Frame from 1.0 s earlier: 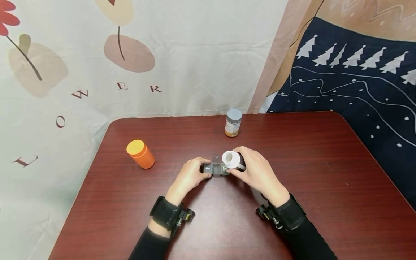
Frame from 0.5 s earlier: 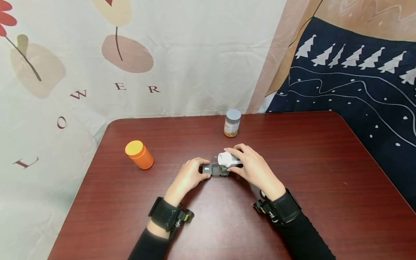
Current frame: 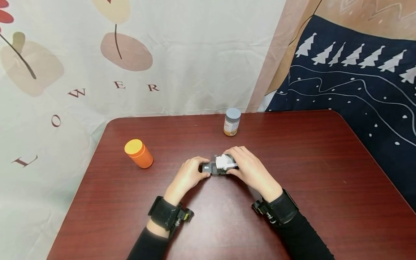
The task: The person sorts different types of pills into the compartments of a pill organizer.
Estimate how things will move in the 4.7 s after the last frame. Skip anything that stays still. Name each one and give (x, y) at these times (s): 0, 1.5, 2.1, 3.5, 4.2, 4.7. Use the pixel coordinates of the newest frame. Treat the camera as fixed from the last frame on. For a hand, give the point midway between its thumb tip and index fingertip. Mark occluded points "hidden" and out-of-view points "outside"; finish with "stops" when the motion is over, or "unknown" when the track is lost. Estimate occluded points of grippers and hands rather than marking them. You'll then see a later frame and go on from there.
white and navy pill bottle: (228, 162) (225, 164) (225, 165) (230, 162) (229, 172) (221, 184)
right hand: (226, 164) (224, 164) (224, 164) (229, 161) (224, 175) (218, 186)

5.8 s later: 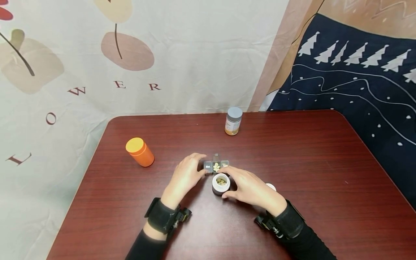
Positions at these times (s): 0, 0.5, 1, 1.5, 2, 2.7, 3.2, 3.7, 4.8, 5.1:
white bottle cap: (270, 188) (270, 189) (269, 190) (270, 191) (252, 180) (228, 169) (222, 178) stops
left hand: (208, 164) (210, 176) (222, 185) stops
right hand: (220, 185) (243, 185) (266, 192) (269, 193) (250, 182) (227, 169) (222, 181) (220, 183) (225, 180) (219, 181)

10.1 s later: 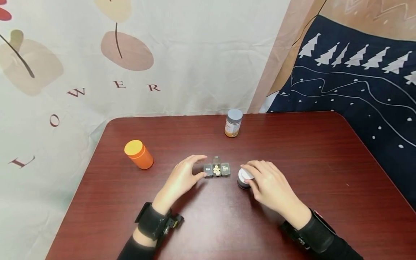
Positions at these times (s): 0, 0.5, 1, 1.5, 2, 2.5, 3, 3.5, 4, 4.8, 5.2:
white and navy pill bottle: (244, 180) (251, 172) (243, 155) (226, 141) (212, 131) (207, 130) stops
white bottle cap: (246, 174) (255, 165) (245, 148) (226, 133) (211, 124) (206, 124) (206, 124) (207, 121) stops
right hand: (247, 174) (255, 165) (244, 147) (224, 130) (209, 123) (206, 123) (205, 124) (207, 121) (219, 149) (223, 175) (222, 179)

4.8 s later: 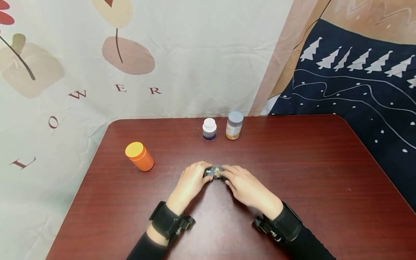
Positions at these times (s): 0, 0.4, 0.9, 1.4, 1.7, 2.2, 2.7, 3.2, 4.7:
gray translucent pill organizer: (217, 173) (217, 172) (217, 172) (217, 172) (216, 173) (207, 170) (206, 171) (203, 171) (218, 174)
right hand: (223, 178) (223, 183) (221, 184) (221, 184) (220, 181) (209, 174) (210, 176) (210, 176) (210, 156)

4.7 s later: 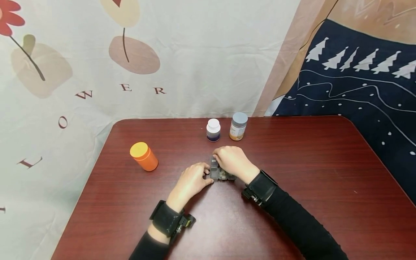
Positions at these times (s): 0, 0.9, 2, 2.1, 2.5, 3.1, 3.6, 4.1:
left hand: (213, 176) (209, 173) (168, 161) (166, 160) (153, 153) (149, 147) (146, 149) (155, 153)
right hand: (214, 156) (228, 176) stops

